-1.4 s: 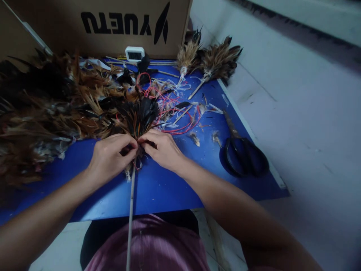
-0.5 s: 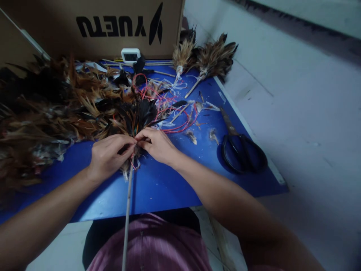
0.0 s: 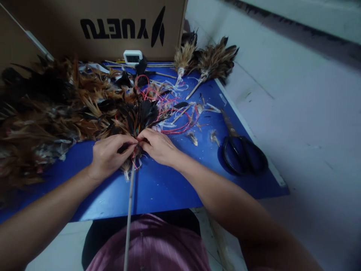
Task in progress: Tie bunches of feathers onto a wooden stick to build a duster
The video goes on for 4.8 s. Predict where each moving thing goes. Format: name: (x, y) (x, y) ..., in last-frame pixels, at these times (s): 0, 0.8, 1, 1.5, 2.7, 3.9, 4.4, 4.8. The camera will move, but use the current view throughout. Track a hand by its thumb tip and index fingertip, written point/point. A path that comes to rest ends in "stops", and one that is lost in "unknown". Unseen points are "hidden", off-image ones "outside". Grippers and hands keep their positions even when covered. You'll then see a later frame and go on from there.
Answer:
feather duster on wooden stick: (136, 146) (135, 146) (135, 146) (135, 147) (141, 143) (63, 73) (75, 76) (70, 76)
small brown feather bunch: (126, 172) (126, 172) (126, 172) (126, 172) (126, 172) (116, 168) (129, 112) (132, 122)
left hand: (134, 145)/(136, 143) (133, 145)/(133, 146) (133, 146)/(133, 147) (131, 147)/(133, 146) (107, 125)/(106, 119) (82, 116)/(94, 116) (88, 116)/(95, 115) (86, 115)/(91, 115)
right hand: (142, 142)/(137, 143) (143, 144)/(140, 145) (144, 144)/(141, 145) (144, 144)/(142, 144) (141, 157)/(145, 138) (119, 187)/(114, 175) (132, 122)/(133, 117) (155, 162)/(147, 157)

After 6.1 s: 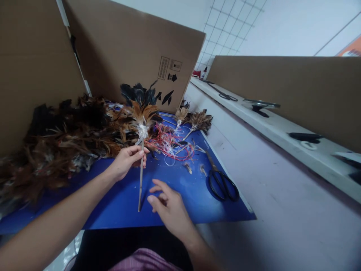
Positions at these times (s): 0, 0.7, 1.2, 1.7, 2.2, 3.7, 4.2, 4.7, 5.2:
feather duster on wooden stick: (143, 132) (139, 131) (137, 130) (138, 130) (133, 128) (147, 151) (151, 153) stops
white plastic string: hidden hidden hidden (181, 131) (188, 128) (174, 143) (157, 166) stops
left hand: (146, 152)/(148, 152) (140, 144)/(142, 143) (139, 142)/(140, 141) (139, 142)/(140, 142) (135, 139)/(137, 139) (148, 159)/(144, 161) (156, 165)/(155, 164) (155, 164)/(156, 167) (155, 165)/(156, 167)
right hand: (151, 198)/(150, 183) (147, 184)/(145, 174) (183, 138)/(180, 135) (179, 130)/(181, 129) (193, 127)/(193, 127) (173, 147)/(174, 148) (159, 163)/(158, 165) (161, 163)/(161, 164) (161, 163)/(160, 167)

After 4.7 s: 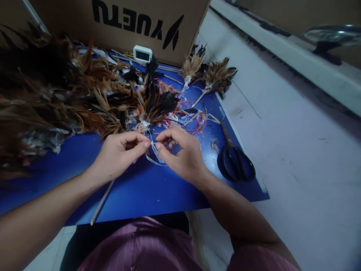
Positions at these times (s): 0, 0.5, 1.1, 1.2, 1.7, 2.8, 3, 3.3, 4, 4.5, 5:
right hand: (159, 144)/(158, 144) (158, 143)/(157, 150) (156, 148)/(156, 153) (156, 148)/(156, 153) (157, 147)/(156, 150) (157, 147)/(157, 150) (156, 148)/(157, 151) (156, 146)/(156, 150) (156, 145)/(158, 150) (158, 146)/(160, 152) (156, 145)/(158, 150)

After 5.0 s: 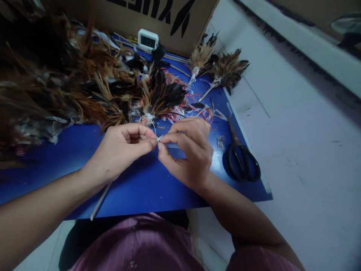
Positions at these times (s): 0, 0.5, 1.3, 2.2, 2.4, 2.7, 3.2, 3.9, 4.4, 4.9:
white plastic string: (159, 140) (160, 141) (160, 143) (160, 142) (160, 142) (161, 141) (157, 139) (176, 110) (139, 124) (141, 118)
left hand: (156, 142)/(156, 141) (158, 144)/(157, 142) (157, 146)/(155, 145) (158, 146)/(155, 146) (157, 144)/(153, 145) (159, 146)/(156, 143) (145, 131)/(145, 133) (129, 120)/(124, 114) (136, 119)/(135, 115) (139, 127)/(135, 131)
right hand: (163, 139)/(166, 144) (164, 140)/(166, 147) (168, 142)/(170, 148) (166, 141)/(167, 148) (167, 141)/(169, 147) (165, 142)/(168, 148) (171, 141)/(172, 148) (219, 109)/(219, 114) (232, 114)/(231, 103) (182, 125)/(175, 125)

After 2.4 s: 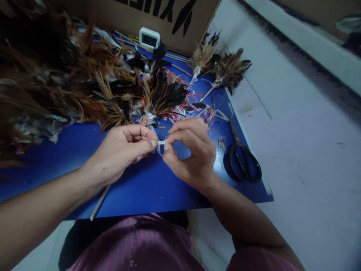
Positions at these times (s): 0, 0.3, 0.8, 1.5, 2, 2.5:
white plastic string: (161, 142) (162, 141) (158, 139) (177, 110) (140, 124) (142, 117)
left hand: (158, 145)/(155, 145) (161, 146)/(158, 143) (146, 131)/(146, 133) (130, 119)/(125, 113) (137, 119)/(135, 114) (140, 127)/(135, 131)
right hand: (168, 141)/(170, 147) (167, 142)/(169, 148) (173, 141)/(173, 149) (221, 109)/(222, 114) (234, 114)/(233, 103) (183, 125)/(176, 125)

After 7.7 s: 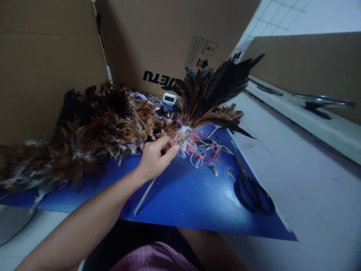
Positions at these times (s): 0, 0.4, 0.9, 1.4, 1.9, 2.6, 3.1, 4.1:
feather duster on wooden stick: (184, 134) (188, 137) (189, 136) (188, 137) (186, 135) (177, 130) (179, 133) (180, 147)
brown feather bunch: hidden hidden hidden hidden (170, 135) (190, 157) (193, 158) (193, 158)
left hand: (179, 147)/(173, 152) (183, 150)/(177, 157) (181, 151)/(176, 157) (181, 151)/(176, 157) (180, 148)/(176, 155) (175, 142)/(173, 147) (177, 145)/(174, 150) (183, 148)/(181, 154)

